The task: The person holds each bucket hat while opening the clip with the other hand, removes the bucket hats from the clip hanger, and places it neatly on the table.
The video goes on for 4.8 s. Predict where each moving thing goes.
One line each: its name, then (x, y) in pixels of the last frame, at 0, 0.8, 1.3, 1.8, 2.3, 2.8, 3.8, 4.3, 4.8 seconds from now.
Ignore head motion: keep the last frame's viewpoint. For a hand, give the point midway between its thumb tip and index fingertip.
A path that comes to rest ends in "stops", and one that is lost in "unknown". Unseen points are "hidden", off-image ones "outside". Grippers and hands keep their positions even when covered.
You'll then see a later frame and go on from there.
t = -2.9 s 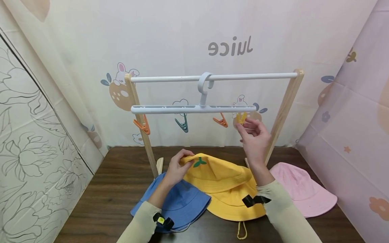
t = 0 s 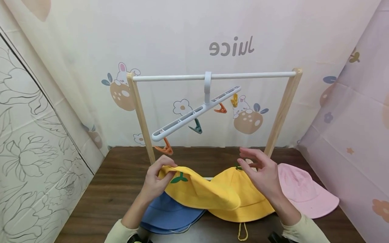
yellow bucket hat with green sprout: (199, 190) (187, 193) (180, 193) (165, 193) (150, 190) (136, 193) (115, 201) (114, 205) (114, 208)
left hand: (182, 170) (167, 173) (158, 173) (143, 172) (126, 171) (111, 175) (87, 179) (92, 183) (100, 183)
right hand: (246, 157) (247, 165) (253, 166) (259, 166) (265, 164) (273, 161) (292, 158) (295, 158) (295, 159)

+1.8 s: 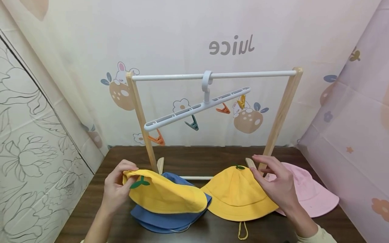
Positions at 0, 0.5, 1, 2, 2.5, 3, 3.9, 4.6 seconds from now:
yellow bucket hat with green sprout: (165, 192) (150, 190) (136, 193) (115, 200) (114, 204) (114, 207) (116, 201) (123, 199)
left hand: (142, 172) (126, 171) (111, 174) (87, 179) (92, 183) (100, 183) (112, 176) (125, 183)
right hand: (259, 165) (265, 163) (273, 160) (292, 157) (295, 158) stops

